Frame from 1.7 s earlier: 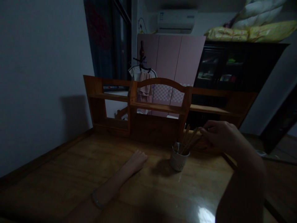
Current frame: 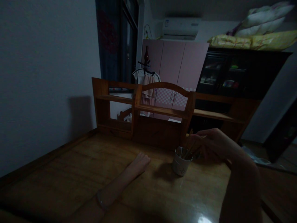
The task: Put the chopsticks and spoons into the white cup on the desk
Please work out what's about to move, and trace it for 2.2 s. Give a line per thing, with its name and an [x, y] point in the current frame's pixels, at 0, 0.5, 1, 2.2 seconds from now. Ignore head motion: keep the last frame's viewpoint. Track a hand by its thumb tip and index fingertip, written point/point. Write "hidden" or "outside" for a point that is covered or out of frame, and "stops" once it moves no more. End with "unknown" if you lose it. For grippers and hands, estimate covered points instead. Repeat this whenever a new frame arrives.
left hand: [146, 162]/[147, 164] [158, 168]/[155, 169] [159, 173]/[155, 170] [156, 170]/[159, 166]

